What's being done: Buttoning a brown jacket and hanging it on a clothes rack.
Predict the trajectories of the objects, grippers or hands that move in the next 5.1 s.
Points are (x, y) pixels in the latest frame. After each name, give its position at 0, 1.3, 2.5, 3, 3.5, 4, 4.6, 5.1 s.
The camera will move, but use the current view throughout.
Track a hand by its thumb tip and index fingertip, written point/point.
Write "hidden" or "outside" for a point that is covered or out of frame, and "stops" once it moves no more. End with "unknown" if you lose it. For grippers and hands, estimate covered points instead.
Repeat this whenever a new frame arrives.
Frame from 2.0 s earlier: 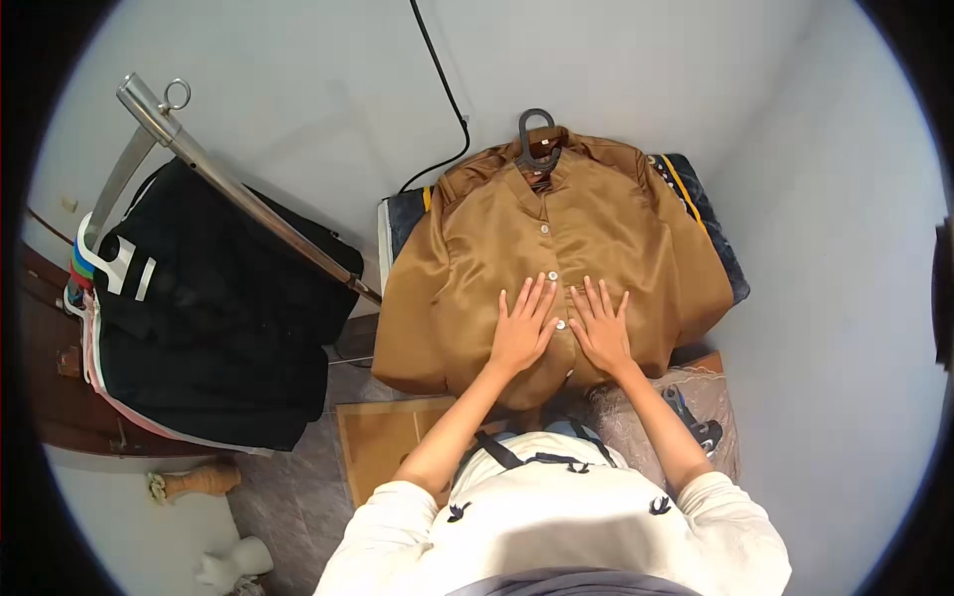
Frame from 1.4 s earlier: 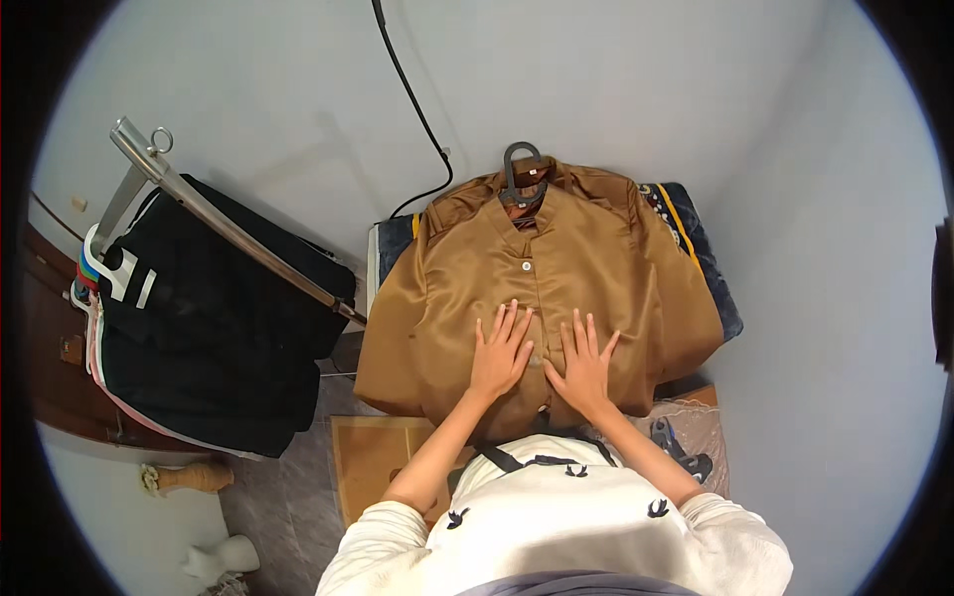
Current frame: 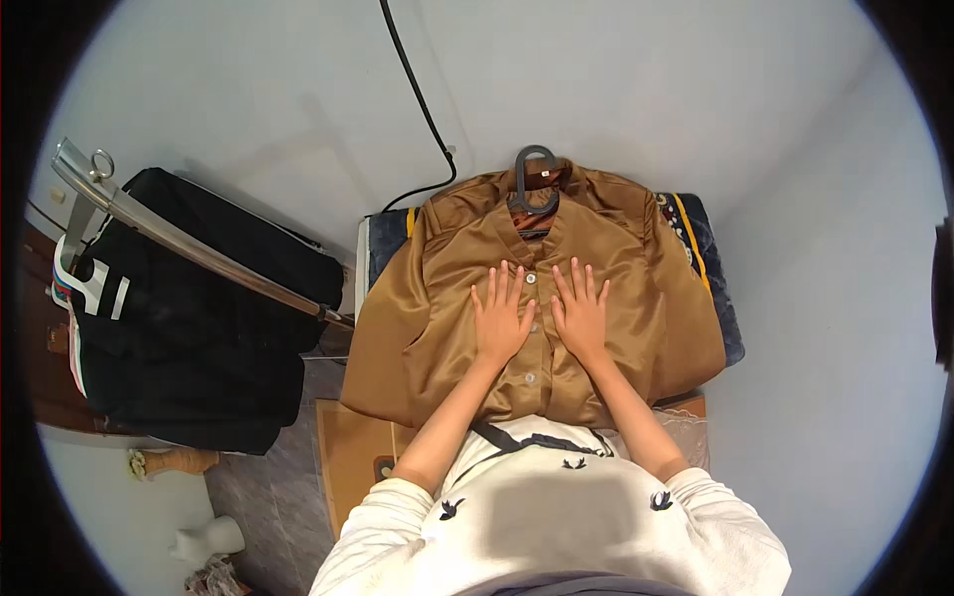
right hand: (554, 298)/(557, 267) (546, 276)/(557, 267) (563, 277)/(562, 268) (556, 275)/(556, 271) (554, 276)/(554, 274) (544, 270)/(549, 269) (539, 270)/(533, 263) (534, 275)/(529, 266)

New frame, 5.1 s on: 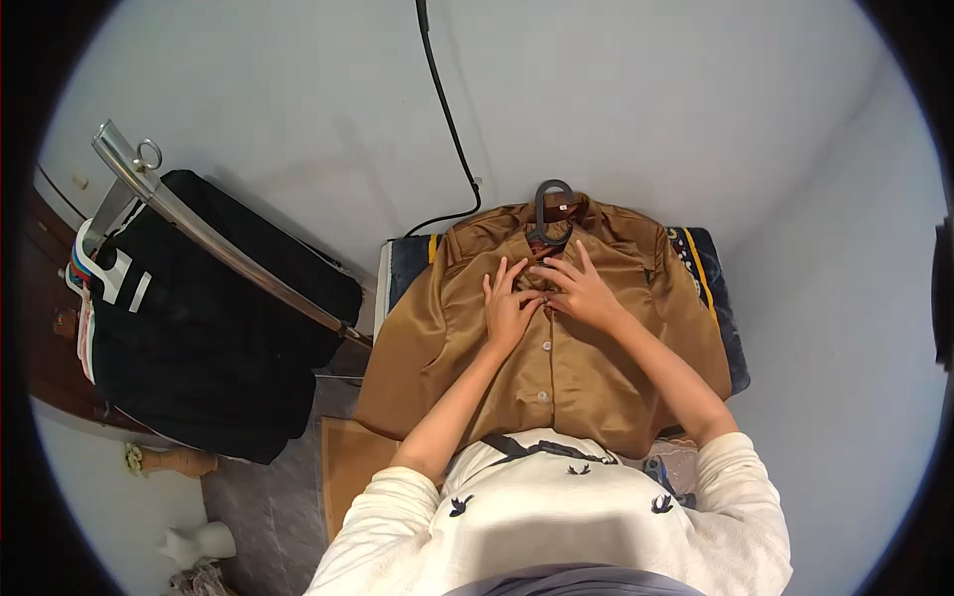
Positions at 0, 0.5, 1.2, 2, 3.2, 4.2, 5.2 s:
left hand: (540, 300)/(540, 294) (543, 302)/(542, 297) (542, 296)/(541, 293) (540, 297)/(539, 293) (545, 303)/(545, 302) (551, 306)/(544, 296) (539, 351)/(532, 319)
right hand: (550, 305)/(545, 296) (564, 293)/(565, 292) (554, 298)/(558, 295) (550, 299)/(550, 291) (563, 302)/(556, 299) (551, 290)/(557, 290) (540, 357)/(549, 319)

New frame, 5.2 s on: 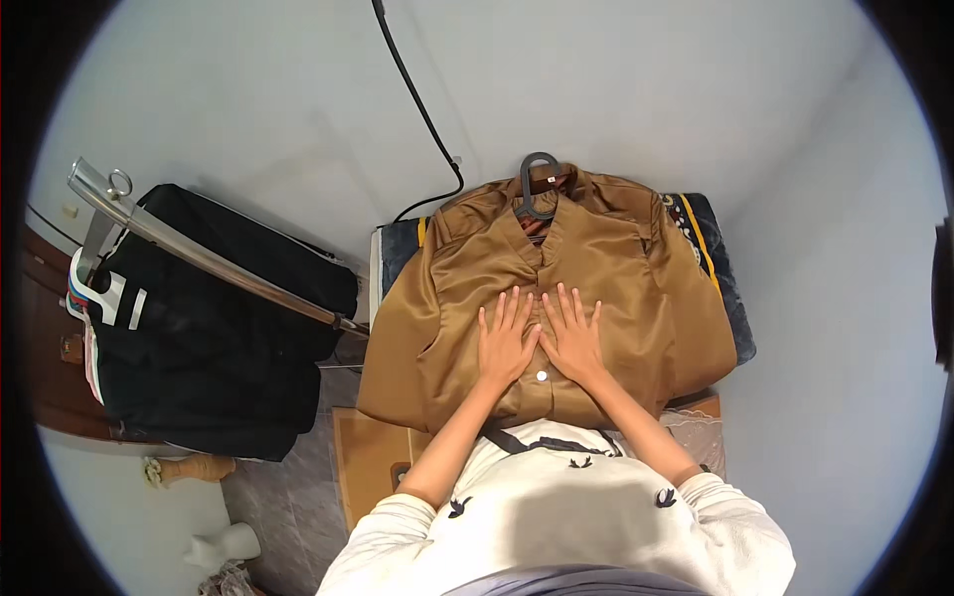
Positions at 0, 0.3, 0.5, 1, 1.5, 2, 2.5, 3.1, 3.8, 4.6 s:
left hand: (538, 328)/(529, 295) (535, 324)/(528, 292) (542, 328)/(528, 291) (546, 329)/(529, 289) (544, 337)/(538, 312) (537, 337)/(537, 324) stops
right hand: (539, 333)/(546, 295) (550, 325)/(558, 309) (559, 322)/(561, 314) (553, 325)/(555, 319) (557, 323)/(558, 318) (566, 323)/(568, 319) (552, 332)/(557, 324) (547, 331)/(539, 319) (548, 326)/(547, 317) (552, 324)/(552, 319)

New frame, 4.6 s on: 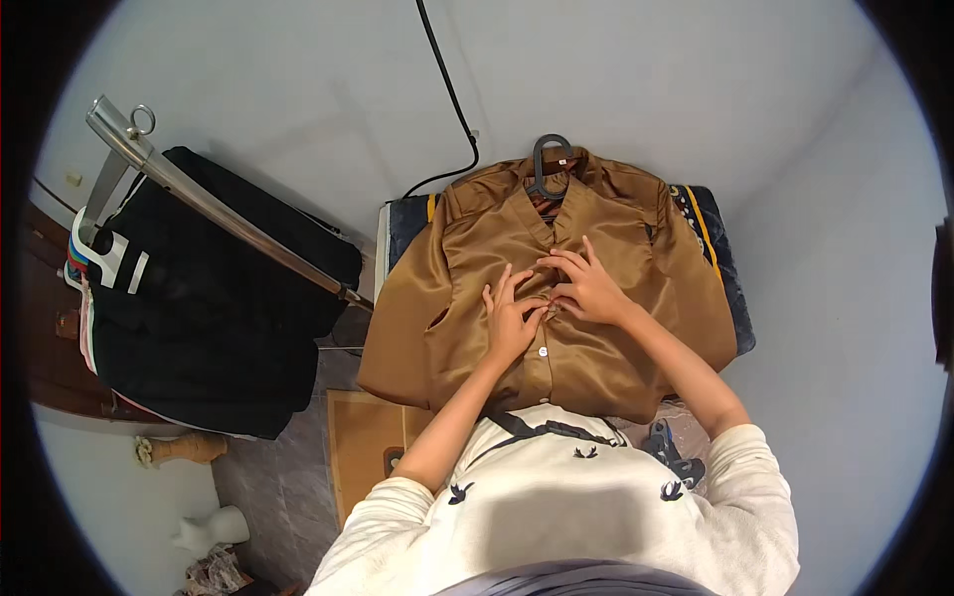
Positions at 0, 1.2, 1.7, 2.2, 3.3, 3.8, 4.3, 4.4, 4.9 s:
brown satin jacket on a black hanger: (549, 304) (545, 303) (546, 308) (546, 307) (545, 301) (547, 302) (555, 280) (555, 266) (546, 249)
left hand: (544, 311)/(545, 304) (537, 312)/(537, 305) (527, 321)/(532, 293) (541, 328)/(536, 298) (484, 231)/(475, 217) (505, 226)/(497, 219) (491, 161)/(477, 161) (487, 138)/(474, 139) (476, 116)/(466, 115)
right hand: (557, 304)/(557, 300) (550, 305)/(551, 301) (557, 314)/(559, 283) (548, 329)/(545, 299) (604, 216)/(610, 208) (615, 228)/(617, 219) (640, 168)/(644, 162) (643, 147)/(649, 143) (629, 120)/(633, 114)

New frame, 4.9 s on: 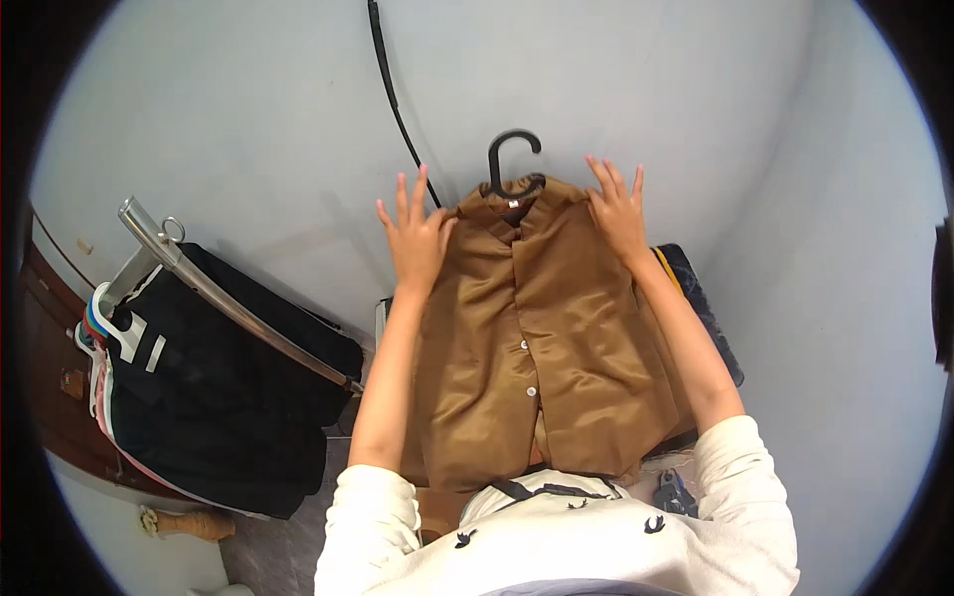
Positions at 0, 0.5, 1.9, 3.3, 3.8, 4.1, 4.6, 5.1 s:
brown satin jacket on a black hanger: (528, 332) (530, 344) (532, 370) (535, 377) (537, 373) stops
left hand: (453, 219)/(444, 220) (461, 252)/(450, 241) (502, 360)/(496, 338) (525, 364)/(521, 354) (531, 367)/(530, 362) (531, 373)/(528, 370) (532, 374)/(527, 368) (525, 377)/(523, 364)
right hand: (590, 200)/(592, 194) (575, 232)/(578, 215) (553, 348)/(557, 330) (537, 359)/(546, 355) (544, 353)/(548, 353) (539, 366)/(532, 362) (538, 361)/(535, 353) (543, 361)/(540, 356)

